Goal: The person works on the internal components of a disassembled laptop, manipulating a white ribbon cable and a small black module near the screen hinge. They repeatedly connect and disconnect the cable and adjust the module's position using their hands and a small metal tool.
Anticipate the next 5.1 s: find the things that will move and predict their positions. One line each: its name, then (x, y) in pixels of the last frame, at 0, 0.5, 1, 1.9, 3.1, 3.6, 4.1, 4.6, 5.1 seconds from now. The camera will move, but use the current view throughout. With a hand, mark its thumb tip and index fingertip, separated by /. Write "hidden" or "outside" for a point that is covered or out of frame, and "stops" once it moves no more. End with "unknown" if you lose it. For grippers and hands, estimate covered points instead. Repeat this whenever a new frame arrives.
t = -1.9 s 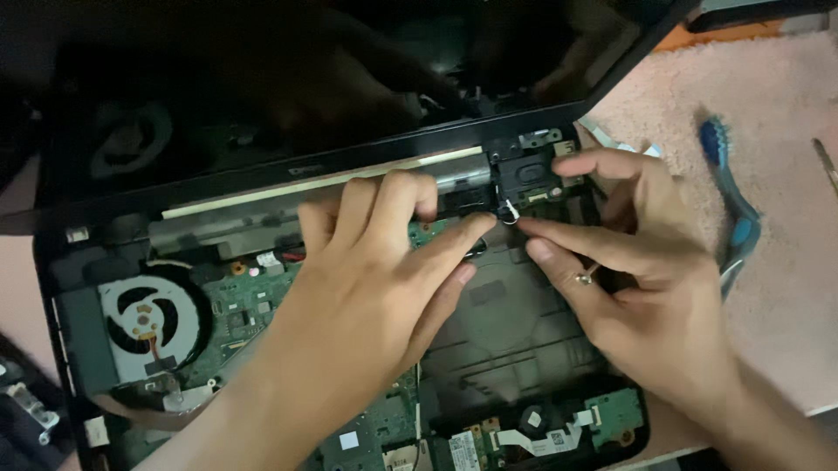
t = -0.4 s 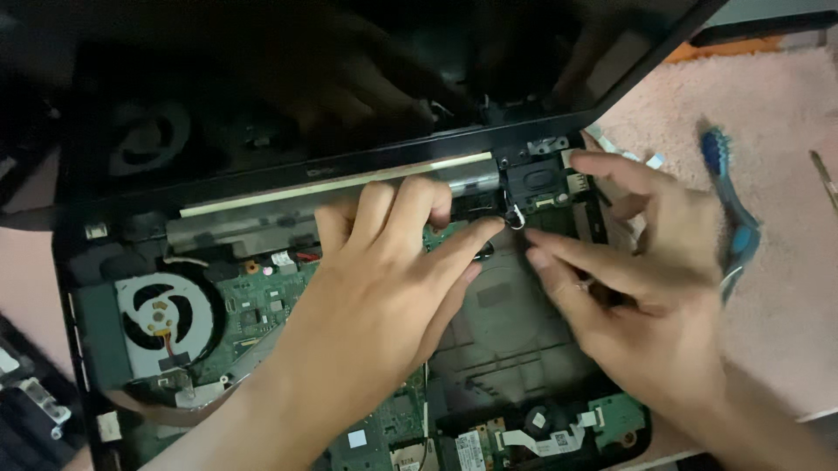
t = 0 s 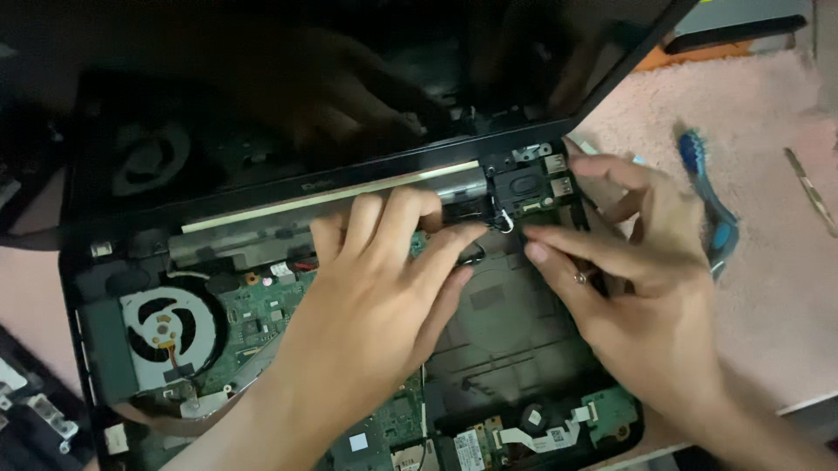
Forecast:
thin white cable: (504, 228) (501, 221) (501, 221) (484, 228) (486, 260) (471, 246) (465, 247) (474, 270) (477, 281)
black laptop screen: (334, 81) (334, 81) (334, 81) (334, 81) (334, 81) (334, 81) (334, 81) outside outside
left hand: (463, 271)/(472, 229) (456, 270)/(466, 234) (453, 273)/(473, 232) (457, 276)/(463, 235) (425, 330)/(409, 285) (430, 299)/(422, 270) (419, 260)/(421, 273) (432, 292)/(433, 284) (439, 301)/(437, 288)
right hand: (537, 245)/(531, 225) (517, 240)/(518, 227) (508, 237)/(504, 238) (515, 238)/(525, 225) (538, 239)/(460, 227) (546, 227)/(515, 237) (516, 243)/(509, 231) outside outside

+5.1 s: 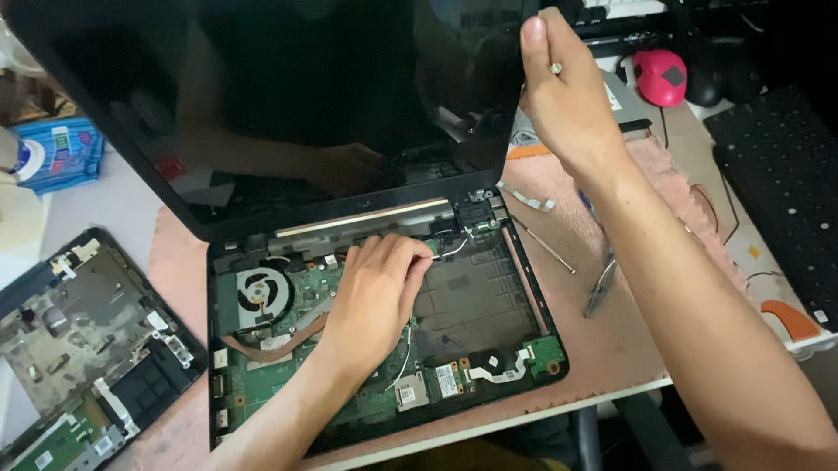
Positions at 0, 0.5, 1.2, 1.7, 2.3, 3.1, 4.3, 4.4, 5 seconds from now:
thin white cable: (448, 254) (438, 244) (431, 258) (416, 258) (460, 235) (461, 229) (460, 232) (460, 233) (469, 236)
black laptop screen: (308, 92) (359, 157) stops
left hand: (426, 265)/(425, 261) (414, 254)/(422, 248) (416, 260)/(410, 271) (399, 281)/(420, 239) (459, 248)/(462, 226) (432, 233)/(430, 243) (439, 236)/(431, 244) (444, 236)/(431, 245) (455, 251)/(435, 262)
right hand: (531, 21)/(539, 64) (530, 174)/(530, 203) (447, 262)/(434, 261) (472, 281)/(469, 269) (507, 241)/(479, 224) (523, 238)/(500, 232) (500, 248)/(491, 235) (498, 252)/(486, 231) (485, 257)/(513, 269)

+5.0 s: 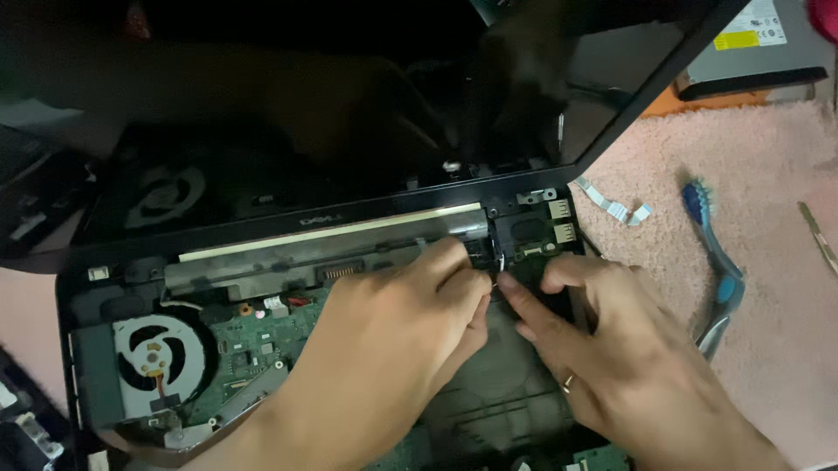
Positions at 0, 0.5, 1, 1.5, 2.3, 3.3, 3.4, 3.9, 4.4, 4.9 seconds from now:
thin white cable: (500, 268) (498, 267) (493, 277) (494, 277) (491, 268) (493, 262) (492, 266) stops
left hand: (475, 298)/(441, 326) (479, 305)/(460, 317) (472, 293)/(455, 301) (469, 280)/(450, 299) (474, 267)/(459, 268) (421, 296)/(438, 289) (415, 305)/(448, 288) (403, 327)/(452, 264) (457, 292)/(442, 300) (413, 293)/(442, 300)
right hand: (520, 296)/(566, 334) (537, 324)/(509, 276) (570, 349)/(514, 275) (511, 311)/(559, 339) (495, 300)/(529, 327) (519, 291)/(537, 255) (502, 296)/(542, 320) (579, 289)/(570, 274) (575, 289)/(563, 271) (541, 304)/(535, 268)

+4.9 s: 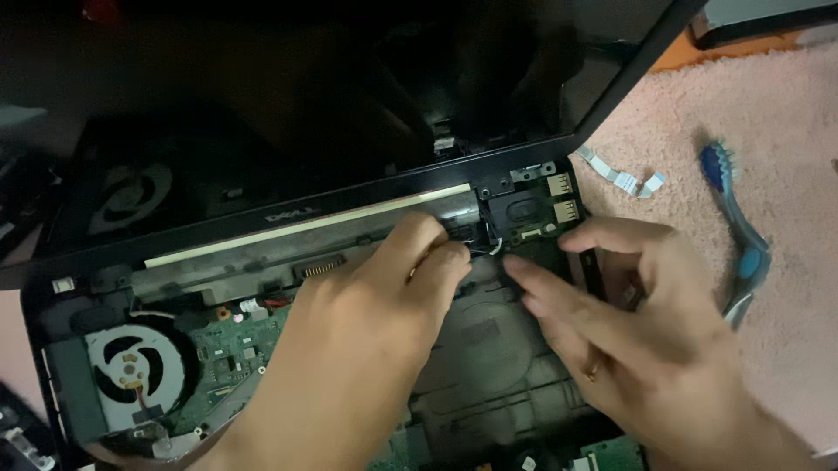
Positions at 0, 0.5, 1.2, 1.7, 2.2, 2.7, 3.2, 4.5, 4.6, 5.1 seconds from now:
thin white cable: (482, 254) (471, 256) (461, 259) (469, 255) (466, 252) (465, 252) (462, 252) (483, 263) (481, 265) (513, 303)
small metal screwdriver: (612, 239) (612, 239) (612, 239) (612, 239) (612, 239) (647, 246) (595, 250) (645, 255) (653, 247) hidden
left hand: (402, 282)/(433, 288) (445, 306)/(431, 292) (440, 286)/(438, 285) (445, 305)/(438, 307) (432, 297)/(431, 311) (449, 305)/(476, 257) (453, 303)/(476, 254) (465, 304)/(443, 299) (470, 311)/(442, 325) (517, 355)/(521, 349)
right hand: (541, 288)/(533, 250) (587, 311)/(502, 255) (492, 270)/(508, 237) (608, 207)/(594, 169) (691, 229)/(603, 223) (613, 235)/(579, 246) (567, 234)/(543, 254) (646, 225)/(585, 274) (656, 215)/(593, 280) (585, 249)/(536, 247)

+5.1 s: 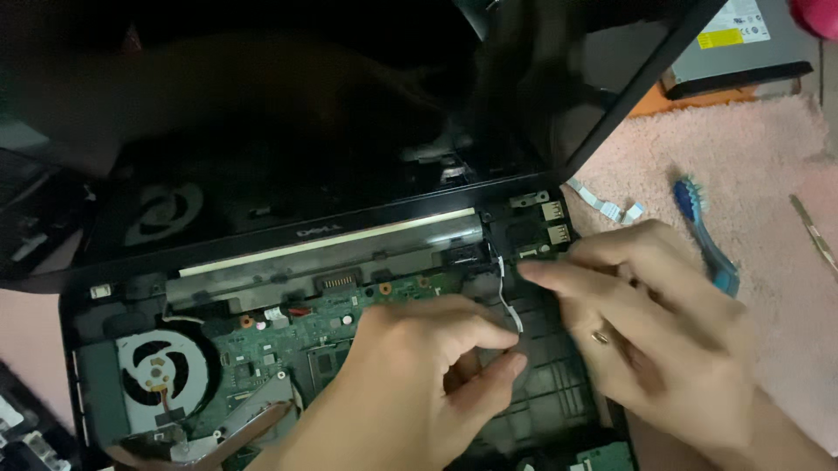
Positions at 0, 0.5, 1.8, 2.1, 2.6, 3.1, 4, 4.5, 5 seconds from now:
thin white cable: (513, 317) (528, 337) (458, 288) (473, 314) (468, 310) (478, 320) (479, 318) (473, 318) (483, 327)
left hand: (517, 363)/(521, 358) (531, 372)/(534, 387) (405, 321)/(408, 319) (481, 329)/(482, 272) (433, 341)/(444, 332) (439, 355)/(442, 347) (498, 337)/(495, 340) (475, 346)/(477, 345) (480, 352)/(483, 344)
right hand: (576, 270)/(533, 266) (523, 325)/(504, 280) (501, 284)/(502, 277) (503, 282)/(509, 295) (502, 276)/(509, 290) (508, 276)/(508, 285) (511, 288)/(510, 282) stops

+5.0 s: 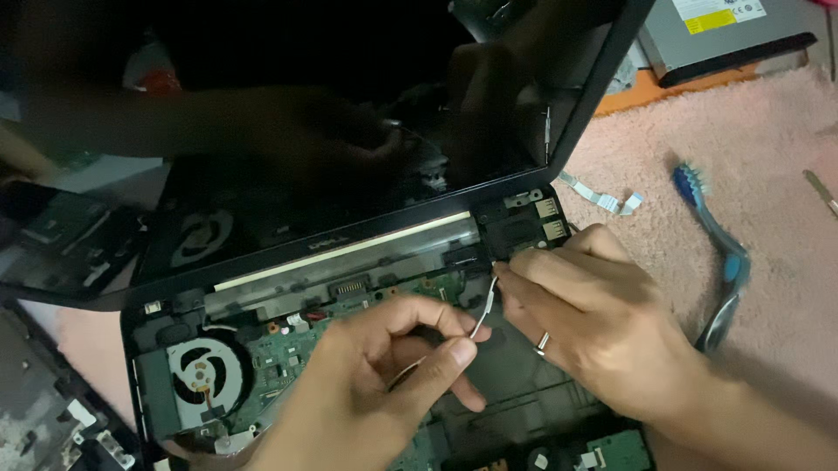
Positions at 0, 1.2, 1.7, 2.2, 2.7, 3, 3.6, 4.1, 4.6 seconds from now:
thin white cable: (479, 323) (482, 329) (456, 327) (400, 344) (417, 352) (419, 360) (422, 382) (434, 370) (430, 385)
left hand: (477, 346)/(483, 339) (478, 359)/(480, 358) (446, 356)/(451, 356) (359, 396)/(375, 391) (368, 426)/(389, 414) (379, 429)/(400, 410) (382, 445)/(393, 462) (399, 464)/outside (418, 438)/(421, 468)
right hand: (502, 284)/(503, 284) (506, 288)/(505, 286) (516, 284)/(482, 286) (528, 287)/(484, 288) (529, 283)/(491, 278) (507, 281)/(488, 283) (517, 284)/(481, 290) (547, 284)/(483, 293) (538, 284)/(482, 294)

